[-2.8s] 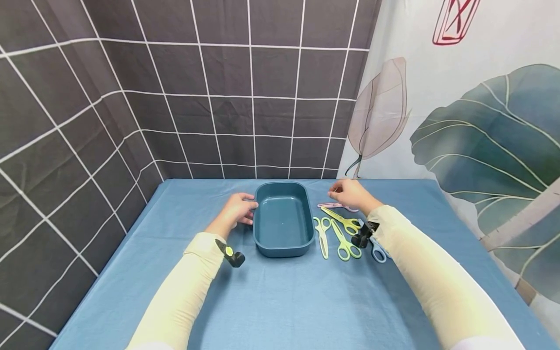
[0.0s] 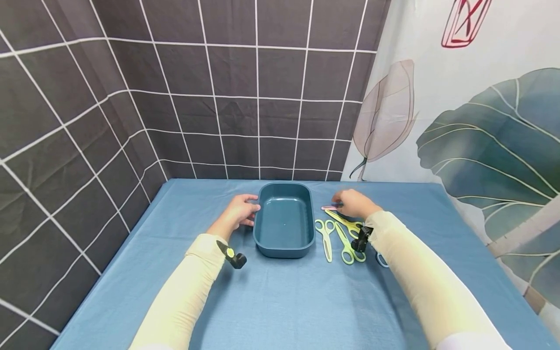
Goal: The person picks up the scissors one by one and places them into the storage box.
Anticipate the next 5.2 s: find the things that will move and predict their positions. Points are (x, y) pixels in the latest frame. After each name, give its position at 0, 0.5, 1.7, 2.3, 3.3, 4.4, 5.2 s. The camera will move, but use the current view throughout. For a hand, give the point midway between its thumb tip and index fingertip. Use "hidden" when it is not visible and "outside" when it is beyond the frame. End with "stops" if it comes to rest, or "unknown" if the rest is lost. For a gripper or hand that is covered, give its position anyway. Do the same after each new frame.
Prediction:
pink scissors: (333, 208) (333, 207) (333, 207) (329, 201) (305, 192) (279, 198) (277, 206)
right hand: (339, 207) (338, 209) (333, 208) (329, 203) (305, 193) (279, 200) (279, 206)

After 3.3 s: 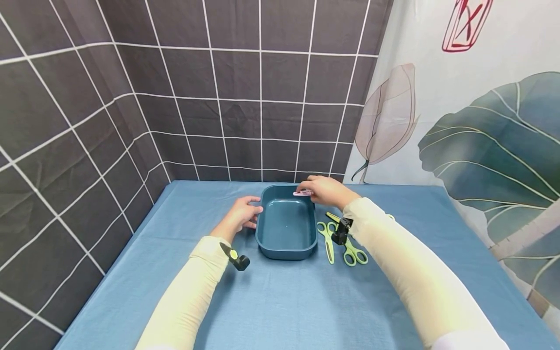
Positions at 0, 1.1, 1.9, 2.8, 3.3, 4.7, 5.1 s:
pink scissors: (308, 193) (282, 200) (280, 207) (279, 209) (290, 210) stops
right hand: (308, 195) (281, 201) (281, 207) (280, 210) (288, 199) (351, 198) (360, 204)

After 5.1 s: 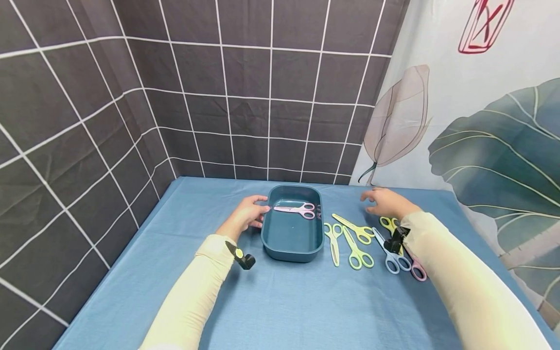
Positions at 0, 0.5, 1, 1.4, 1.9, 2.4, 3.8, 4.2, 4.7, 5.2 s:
yellow scissors: (391, 227) (391, 227) (391, 227) (394, 232) (393, 230) (386, 220) (334, 205) (322, 206) (308, 212) (304, 223)
right hand: (368, 206) (377, 217) (381, 221) (383, 223) (384, 220) (376, 206) (326, 192) (314, 192) (301, 198) (296, 208)

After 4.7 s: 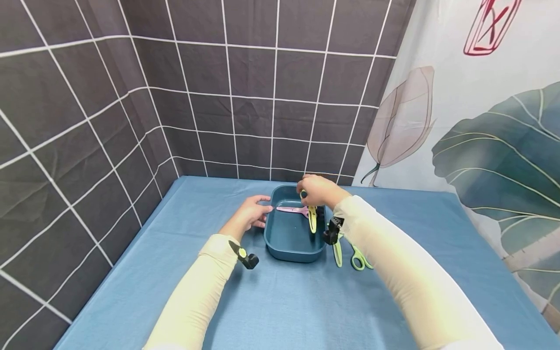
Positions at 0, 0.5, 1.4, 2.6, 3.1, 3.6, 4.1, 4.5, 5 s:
yellow scissors: (312, 212) (307, 223) (306, 232) stops
right hand: (305, 198) (299, 208) (299, 220) (299, 222) (298, 217) (307, 203) (323, 197) (334, 200) (343, 209)

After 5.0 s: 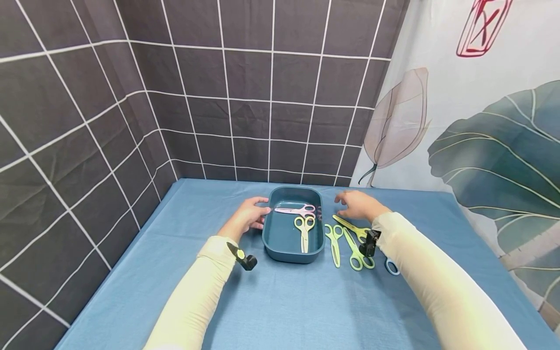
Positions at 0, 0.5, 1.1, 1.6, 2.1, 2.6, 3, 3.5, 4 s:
yellow scissors: (354, 229) (354, 229) (355, 230) (355, 229) (355, 228) (354, 226) (353, 225) (349, 217) (342, 210)
right hand: (340, 209) (342, 218) (341, 221) (342, 221) (341, 219) (340, 216) (338, 214) (334, 205) (325, 199)

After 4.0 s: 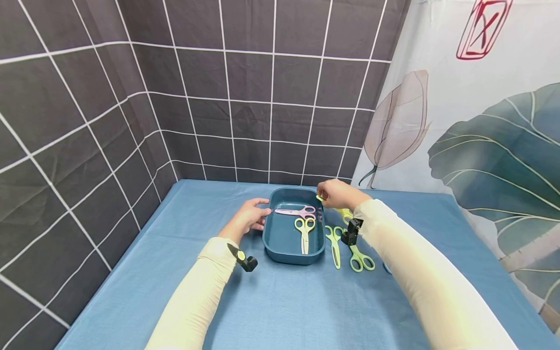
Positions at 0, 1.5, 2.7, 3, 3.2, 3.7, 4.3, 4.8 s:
yellow scissors: (342, 211) (302, 220) (297, 228) stops
right hand: (325, 200) (285, 212) (282, 225) (284, 226) (285, 226) (292, 217) (311, 204) (325, 202)

